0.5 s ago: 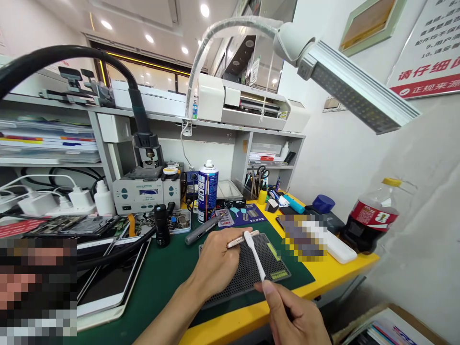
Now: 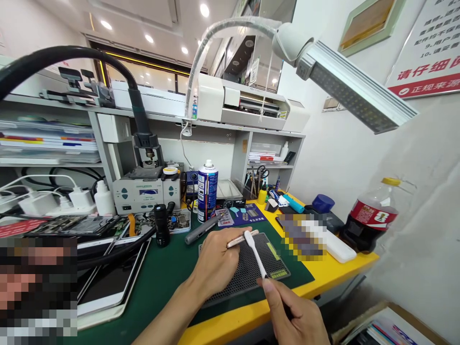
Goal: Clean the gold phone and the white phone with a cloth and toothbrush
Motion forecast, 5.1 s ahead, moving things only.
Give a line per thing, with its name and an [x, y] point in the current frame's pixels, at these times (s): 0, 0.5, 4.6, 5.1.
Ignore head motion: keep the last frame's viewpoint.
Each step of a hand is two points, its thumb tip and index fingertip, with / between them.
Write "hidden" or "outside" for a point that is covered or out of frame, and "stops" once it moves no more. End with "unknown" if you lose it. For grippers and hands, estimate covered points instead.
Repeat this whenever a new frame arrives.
right hand: [266, 283]/[256, 289] [266, 288]/[259, 277] unknown

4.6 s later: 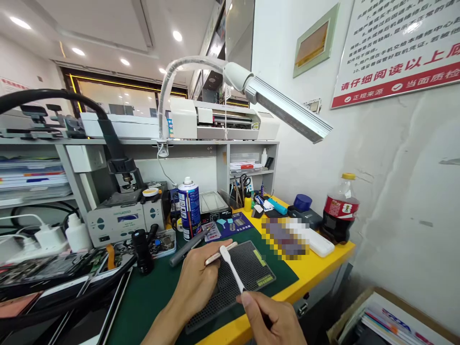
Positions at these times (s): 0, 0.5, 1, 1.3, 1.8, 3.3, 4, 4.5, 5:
gold phone with white front: [218, 256] [218, 256] [218, 256] [220, 254] [211, 248] [208, 248] [205, 250] [195, 263] [188, 271]
white toothbrush: hidden hidden [237, 273] [277, 257] [253, 233] [247, 233] stops
left hand: [217, 257]/[235, 247] [215, 258]/[235, 241] [214, 260]/[236, 239] [214, 259]/[234, 239] [213, 251]/[225, 237] [223, 251]/[210, 226] [218, 253]/[210, 219] [204, 245]/[204, 248] [186, 231]/[194, 256]

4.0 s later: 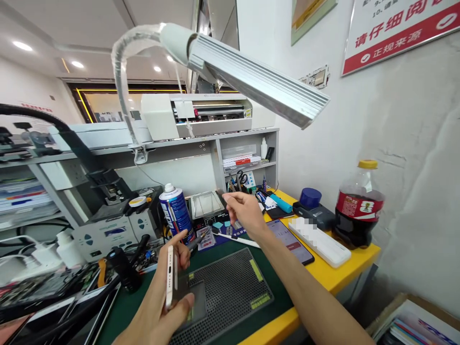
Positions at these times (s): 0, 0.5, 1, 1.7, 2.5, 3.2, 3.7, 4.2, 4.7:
gold phone with white front: [175, 280] [158, 301] [147, 314] [152, 305] [156, 317] [162, 292] [165, 289] [170, 284] [168, 290]
small white cloth: [270, 203] [270, 203] [265, 202] [258, 200] [146, 303] [151, 256] [158, 253] [164, 244] [166, 258]
left hand: [192, 283]/[186, 237] [167, 279]/[176, 276] [150, 259]/[160, 290] [145, 259]/[164, 288] [143, 257]/[167, 287] [158, 241]/[166, 268] [165, 237]/[168, 261] [163, 237]/[174, 261] [163, 237]/[173, 258]
right hand: [223, 198]/[222, 202] [221, 221]/[223, 227] [248, 191]/[247, 197] [257, 201]/[262, 199] [126, 311]/[140, 302] [138, 273]/[164, 259] [144, 269]/[169, 254] [148, 258]/[171, 248] [145, 263]/[170, 252]

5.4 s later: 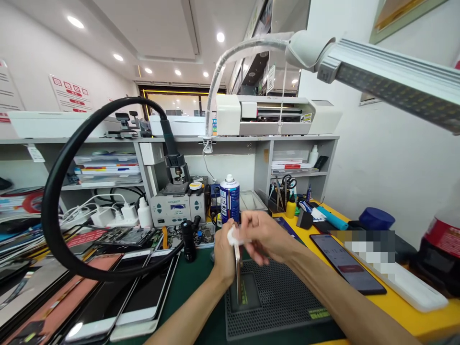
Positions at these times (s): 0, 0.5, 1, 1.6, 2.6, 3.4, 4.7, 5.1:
gold phone with white front: [237, 268] [240, 256] [235, 259] [252, 297] [264, 301] [260, 303] [270, 303] [270, 296]
small white cloth: [234, 236] [236, 218] [278, 257] [278, 257] [278, 257] hidden hidden hidden
left hand: [232, 217]/[239, 238] [238, 219]/[243, 241] [210, 217]/[222, 238] [228, 279]/[229, 271] outside/[239, 314] [216, 328]/[243, 310] [248, 331]/[243, 292] [247, 323]/[239, 287]
right hand: [233, 233]/[244, 230] [237, 222]/[249, 221] [264, 261]/[254, 241] [289, 327]/[260, 290] [307, 314]/[281, 301] [282, 296]/[262, 302] [282, 306]/[276, 289] [280, 308]/[278, 290]

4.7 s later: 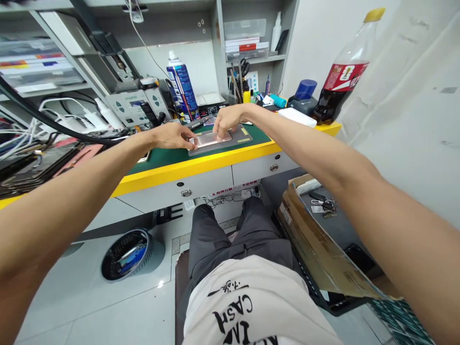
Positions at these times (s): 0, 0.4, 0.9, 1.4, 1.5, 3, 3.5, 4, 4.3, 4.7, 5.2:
gold phone with white front: [213, 140] [212, 137] [212, 136] [210, 139] [210, 139] [208, 139] [205, 138] [208, 140] [207, 137] [202, 131] [201, 126]
left hand: [197, 148]/[198, 142] [196, 146]/[196, 141] [197, 144]/[195, 140] [196, 148]/[196, 130] [197, 148]/[197, 129] [176, 149]/[196, 146] [185, 142]/[204, 143] [199, 143]/[201, 133] [202, 146]/[200, 133] [188, 132]/[184, 137] [188, 130]/[179, 134]
right hand: [219, 138]/[217, 134] [216, 138]/[219, 136] [216, 136]/[219, 135] [219, 141]/[220, 137] [219, 142]/[217, 134] [233, 135]/[219, 140] [224, 136]/[209, 142] unknown

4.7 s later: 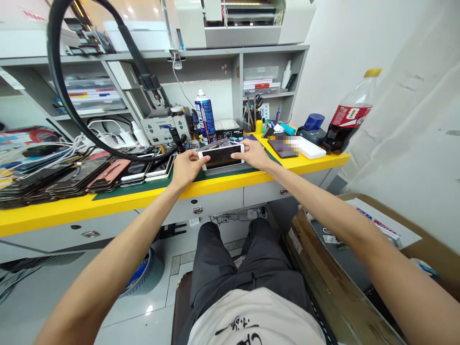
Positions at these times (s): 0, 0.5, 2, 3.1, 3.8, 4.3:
gold phone with white front: [221, 156] [220, 152] [211, 140] [220, 141] [217, 150] [221, 144]
left hand: [209, 157]/[204, 160] [209, 155]/[200, 157] [211, 143]/[209, 141] [217, 147]/[214, 131] [214, 153]/[214, 148] [217, 142]/[215, 143]
right hand: [232, 155]/[235, 152] [232, 152]/[233, 150] [214, 139]/[212, 137] [218, 143]/[214, 138] [219, 154]/[217, 149] [230, 126]/[227, 133]

